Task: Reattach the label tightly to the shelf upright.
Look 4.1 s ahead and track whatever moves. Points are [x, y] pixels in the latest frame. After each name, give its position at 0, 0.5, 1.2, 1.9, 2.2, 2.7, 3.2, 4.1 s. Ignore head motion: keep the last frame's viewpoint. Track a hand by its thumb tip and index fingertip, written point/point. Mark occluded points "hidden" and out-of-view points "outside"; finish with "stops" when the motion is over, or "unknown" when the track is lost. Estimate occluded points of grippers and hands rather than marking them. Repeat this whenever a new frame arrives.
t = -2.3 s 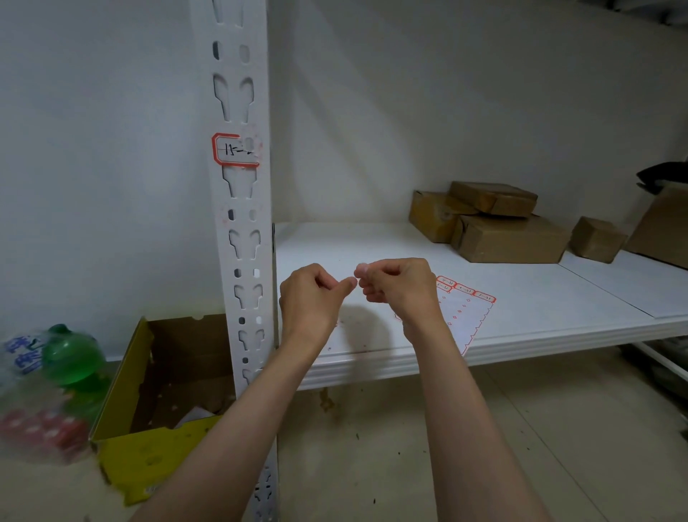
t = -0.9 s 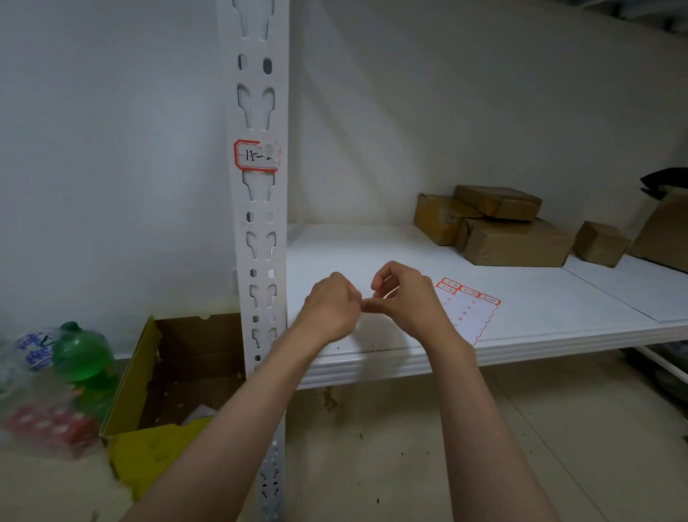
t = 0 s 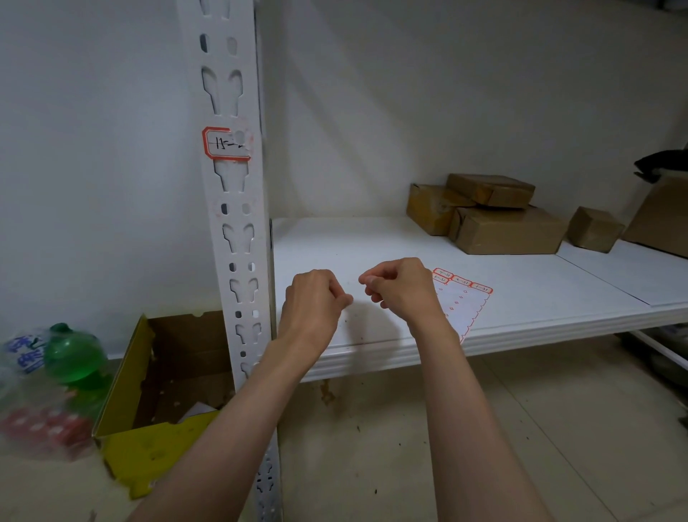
left hand: [351, 293]/[342, 296] [347, 267]/[335, 294] [178, 80]/[185, 60] [248, 147]/[174, 56] [248, 147]/[188, 74] [243, 143]/[190, 81] [246, 146]/[221, 131] [220, 137]/[208, 140]
right hand: [373, 277]/[363, 280] [362, 254]/[361, 269] [294, 132]/[282, 107] [265, 153]/[244, 121] [263, 148]/[244, 120] stops

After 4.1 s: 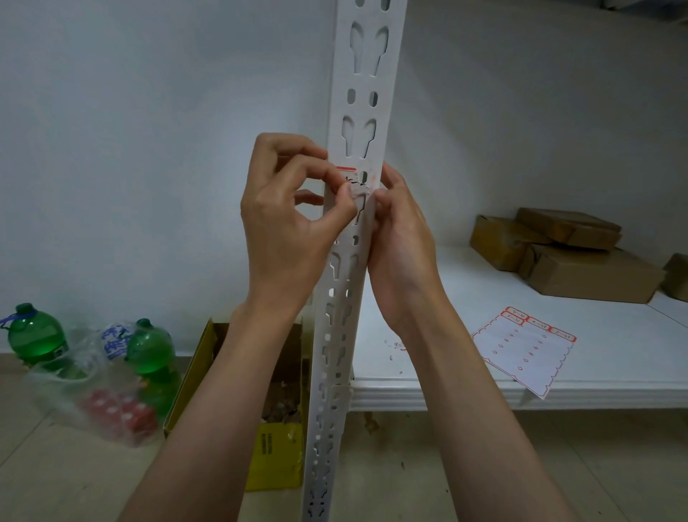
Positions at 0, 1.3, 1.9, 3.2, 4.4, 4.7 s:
left hand: [348, 176]/[334, 177] [413, 299]/[430, 296] [423, 307]/[430, 304] [343, 175]/[359, 171] [352, 163]/[354, 170] [357, 158]/[359, 170]
right hand: [378, 185]/[362, 160] [447, 290]/[437, 290] [440, 287]/[435, 284] [358, 187]/[340, 167] [357, 188]/[338, 184] [359, 186]/[339, 187]

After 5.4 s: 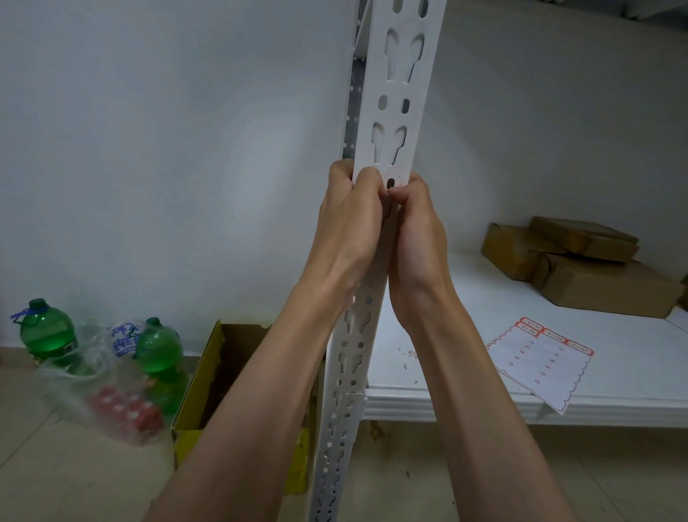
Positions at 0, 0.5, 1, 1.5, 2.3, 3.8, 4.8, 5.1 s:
left hand: [375, 174]/[382, 174] [377, 175]/[384, 173] [338, 165]/[358, 160] [341, 174]/[366, 170] [342, 178]/[365, 176] [350, 176]/[369, 179] stops
right hand: [386, 194]/[361, 189] [386, 191]/[362, 186] [373, 179]/[362, 183] [374, 184]/[360, 178] [377, 185]/[365, 181] [374, 187]/[365, 188] [379, 188]/[372, 190] [377, 183]/[367, 187]

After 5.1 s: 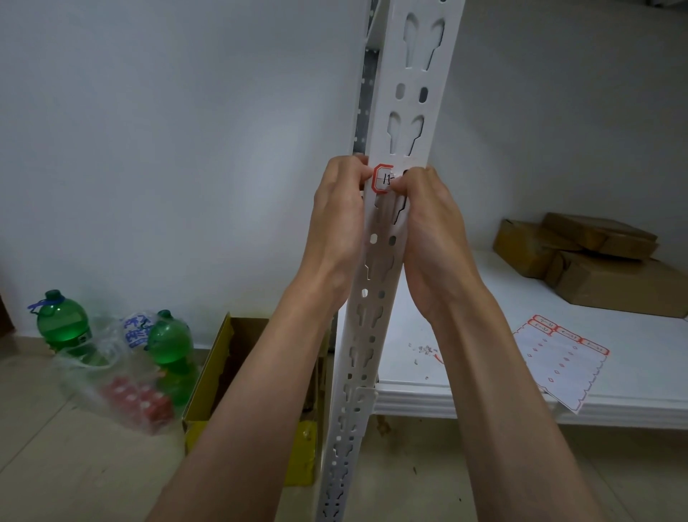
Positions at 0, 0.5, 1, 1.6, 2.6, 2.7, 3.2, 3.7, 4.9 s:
left hand: [366, 169]/[384, 173] [365, 168]/[383, 172] [362, 168]/[381, 172] [402, 183]/[385, 168] [448, 205]/[427, 202] [465, 222]/[450, 220] [439, 314]/[452, 311] [423, 336]/[437, 324] [468, 287]/[474, 278]
right hand: [392, 174]/[382, 179] [394, 179]/[387, 183] [400, 185]/[384, 180] [440, 192]/[434, 181] [452, 211]/[437, 208] [450, 233]/[441, 228] [453, 331]/[447, 328] [459, 339]/[448, 335] [500, 237]/[488, 236]

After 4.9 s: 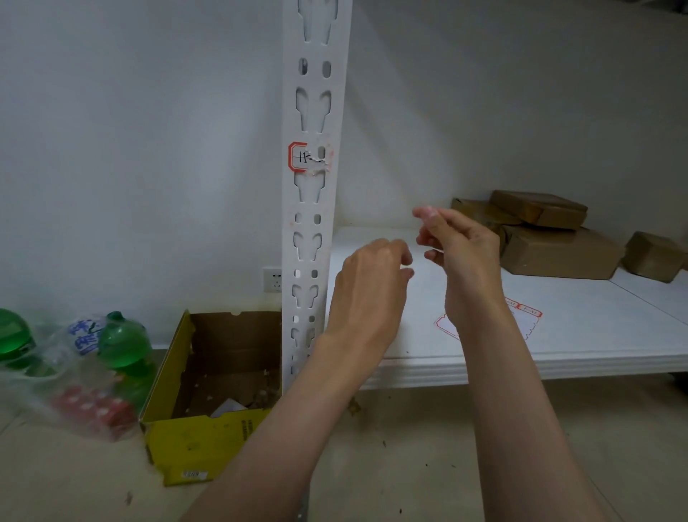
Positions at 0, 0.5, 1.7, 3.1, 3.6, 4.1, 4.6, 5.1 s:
left hand: [401, 262]/[407, 253] [275, 96]/[250, 52] [340, 152]/[307, 126] [276, 125]/[305, 130] [278, 125]/[300, 139] [279, 125]/[301, 129] [282, 127]/[300, 135] [284, 126]/[300, 135]
right hand: [427, 212]/[417, 212] [358, 155]/[335, 147] [342, 168]/[303, 156] [321, 165]/[299, 161] [321, 169]/[292, 161] [312, 187]/[297, 163] [326, 176]/[302, 158] [312, 169]/[297, 158]

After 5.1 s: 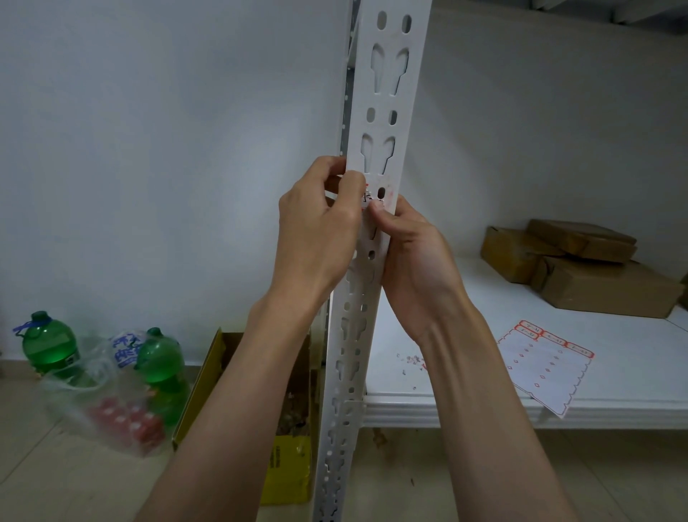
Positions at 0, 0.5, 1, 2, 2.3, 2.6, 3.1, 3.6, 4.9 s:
left hand: [347, 168]/[361, 176] [344, 173]/[359, 167] [397, 198]/[367, 160] [379, 195]/[348, 160] [389, 198]/[355, 168] [384, 201]/[357, 181] [393, 191]/[364, 181] [393, 188]/[365, 176] [345, 180]/[356, 164]
right hand: [369, 207]/[352, 194] [367, 213]/[351, 197] [396, 207]/[352, 191] [390, 207]/[349, 198] [392, 206]/[353, 193] [391, 207]/[354, 198] [391, 204]/[356, 201] [391, 204]/[354, 200] [412, 192]/[418, 179]

